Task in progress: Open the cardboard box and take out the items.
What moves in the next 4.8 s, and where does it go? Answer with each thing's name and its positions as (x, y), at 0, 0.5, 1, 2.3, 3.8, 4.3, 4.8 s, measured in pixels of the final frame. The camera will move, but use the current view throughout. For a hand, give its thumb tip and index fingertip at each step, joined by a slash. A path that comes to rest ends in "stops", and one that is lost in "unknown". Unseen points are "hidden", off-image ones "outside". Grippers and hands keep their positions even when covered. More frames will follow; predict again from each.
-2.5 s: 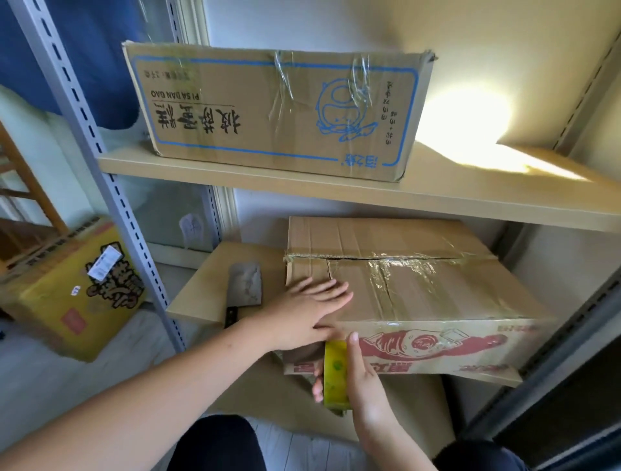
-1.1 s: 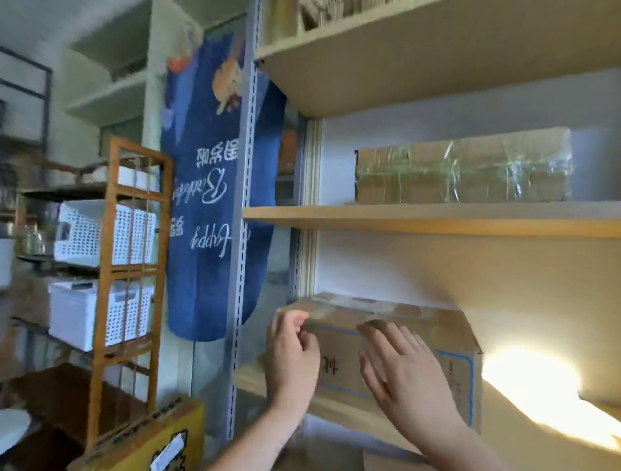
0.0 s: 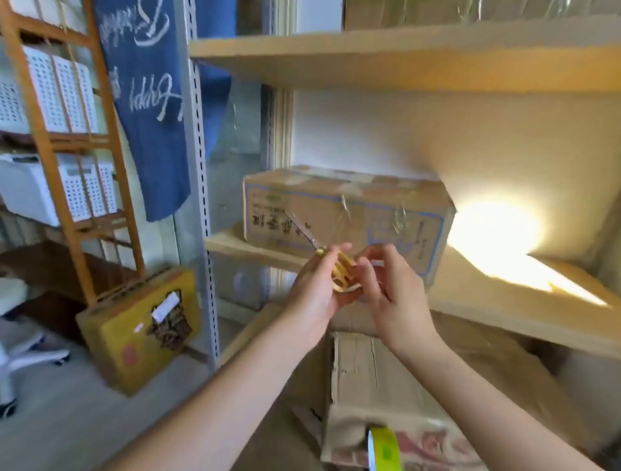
large cardboard box with red print: (437, 398) (437, 398) (437, 398) (437, 398) (445, 410) (463, 425) (460, 447)
yellow-green tape roll: (384, 451) outside outside (401, 433) (457, 453) outside outside
yellow-handled scissors: (328, 257) (400, 391) (417, 396) (518, 301) (524, 302) stops
left hand: (338, 246)/(354, 247) (402, 436)/(392, 446) outside (390, 380)/(397, 390) (387, 350)/(362, 357) outside outside
right hand: (352, 266)/(353, 266) (404, 401)/(408, 403) (416, 412)/(418, 406) (548, 308)/(542, 302) (447, 382)/(447, 391) outside (387, 444)/(390, 455)

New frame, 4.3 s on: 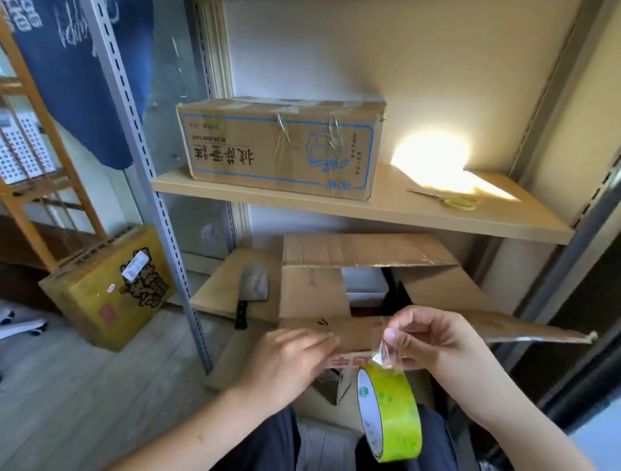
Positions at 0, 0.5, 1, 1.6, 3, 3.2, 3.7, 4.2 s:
large cardboard box with red print: (393, 301) (391, 317) (391, 317) (393, 319) (378, 307) (375, 304) (373, 300) (369, 304)
yellow-green tape roll: (388, 413) (334, 385) (331, 383) (336, 392) (315, 432) (306, 425) (310, 403) (306, 383)
left hand: (335, 355)/(337, 344) (341, 379)/(342, 402) (329, 364)/(343, 392) (342, 375)/(352, 399) (320, 409)/(321, 430) (312, 410)/(315, 428) (316, 393)/(297, 386) (306, 369)/(310, 351)
right hand: (384, 334)/(387, 346) (332, 324)/(334, 330) (317, 310)/(323, 318) (322, 319)/(329, 294) (301, 296)/(313, 305) (302, 296)/(312, 302) (300, 294)/(312, 301) (287, 332)/(286, 303)

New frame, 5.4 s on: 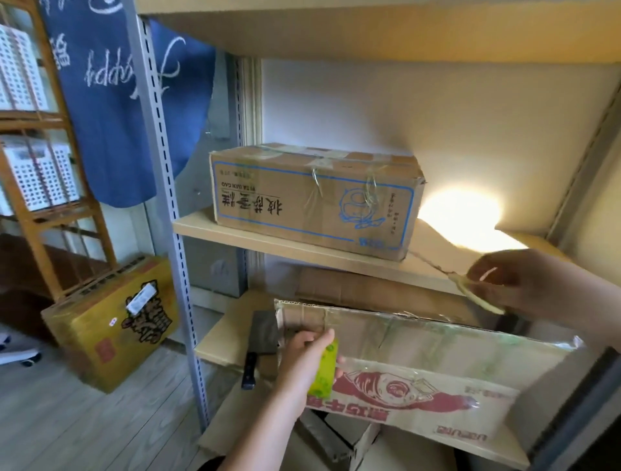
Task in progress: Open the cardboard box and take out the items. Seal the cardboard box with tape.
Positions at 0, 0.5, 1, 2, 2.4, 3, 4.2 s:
large cardboard box with red print: (403, 364) (403, 364) (403, 364) (403, 364) (403, 364) (403, 364) (408, 396)
yellow-green tape roll: (324, 369) (318, 357) (314, 353) (343, 323) (295, 319) (236, 271) (235, 269)
yellow-handled scissors: (461, 283) (361, 340) (350, 329) (476, 257) (482, 263) stops
left hand: (335, 330)/(330, 342) (324, 322)/(322, 327) (321, 326)/(319, 329) (346, 307)/(350, 291) (304, 300)/(300, 278) (236, 244)/(240, 250) (321, 325)/(305, 323)
right hand: (462, 292)/(465, 293) (345, 342)/(368, 352) (339, 332)/(351, 337) (499, 246)/(501, 251) (298, 277)/(304, 288) (251, 268)/(251, 233) (337, 333)/(343, 317)

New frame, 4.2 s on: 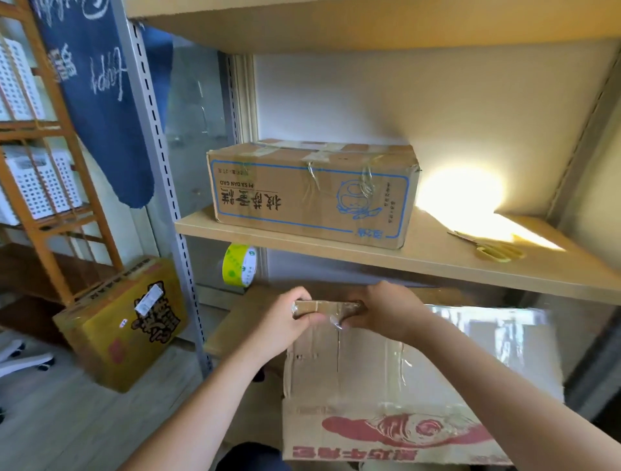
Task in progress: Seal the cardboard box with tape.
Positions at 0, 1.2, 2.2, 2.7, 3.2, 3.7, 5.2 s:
large cardboard box with red print: (412, 379) (402, 403) stops
yellow-green tape roll: (239, 266) (239, 266) (244, 267) (225, 265) (295, 308) (468, 380) (471, 379)
left hand: (325, 316)/(310, 314) (327, 315)/(308, 309) (235, 234)/(219, 250) (239, 224)/(243, 232) (313, 276)/(310, 283) (493, 361)/(487, 379) (514, 372)/(491, 367)
right hand: (341, 323)/(346, 307) (516, 350)/(521, 361) (253, 250)/(256, 267) (237, 234)/(233, 246) (318, 275)/(324, 290) (510, 370)/(507, 376) (541, 420)/(546, 437)

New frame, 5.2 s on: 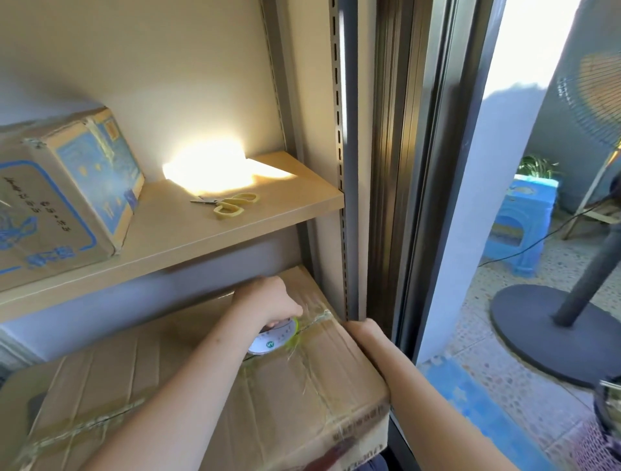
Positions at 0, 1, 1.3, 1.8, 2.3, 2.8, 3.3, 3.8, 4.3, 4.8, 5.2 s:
yellow-green tape roll: (272, 335) (238, 348) (246, 353) (215, 361) (197, 375) (127, 399) (124, 410) outside outside outside outside
left hand: (298, 308)/(278, 316) (271, 315)/(247, 340) (261, 329)/(250, 340) (242, 326)/(219, 350) (214, 346)/(203, 362) (183, 360)/(146, 384) (165, 377)/(132, 377) (72, 407)/(3, 440) (65, 422)/(17, 430) outside (57, 444)/(63, 451)
right hand: (337, 325)/(346, 334) (307, 289)/(318, 288) (305, 300)/(294, 266) (269, 303)/(277, 277) (244, 305)/(260, 281) (233, 319)/(240, 289) (196, 329)/(199, 301) (162, 356)/(167, 324) (75, 393)/(82, 356) (84, 392)/(93, 356) (26, 445)/(63, 370)

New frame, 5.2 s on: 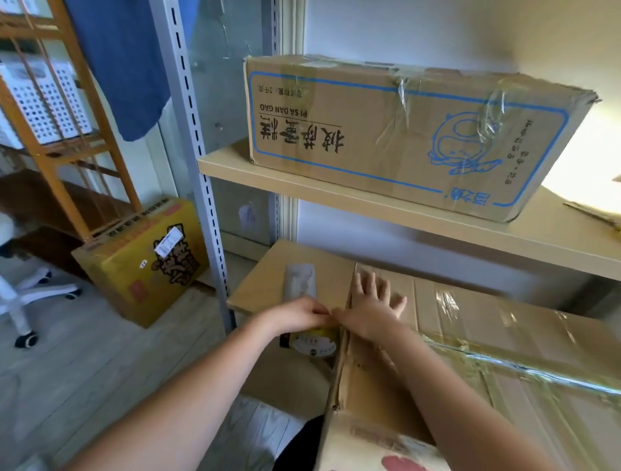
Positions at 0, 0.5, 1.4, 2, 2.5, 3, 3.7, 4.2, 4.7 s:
yellow-green tape roll: (314, 341) (327, 344) (327, 344) (302, 334) (285, 335) (258, 362) outside outside (577, 319)
yellow-handled scissors: (604, 219) (604, 219) (451, 314) (310, 329) (318, 344) (316, 335) outside outside outside
left hand: (336, 320)/(334, 327) (381, 268)/(385, 277) (350, 299)/(348, 296) (329, 325)/(335, 328) (315, 317)/(317, 319) (288, 340)/(289, 341) outside outside outside
right hand: (326, 306)/(355, 271) (409, 282)/(402, 275) (458, 332)/(483, 358) (282, 339)/(302, 357) (298, 339)/(314, 367) (294, 346)/(314, 354) outside outside (595, 239)/(594, 228)

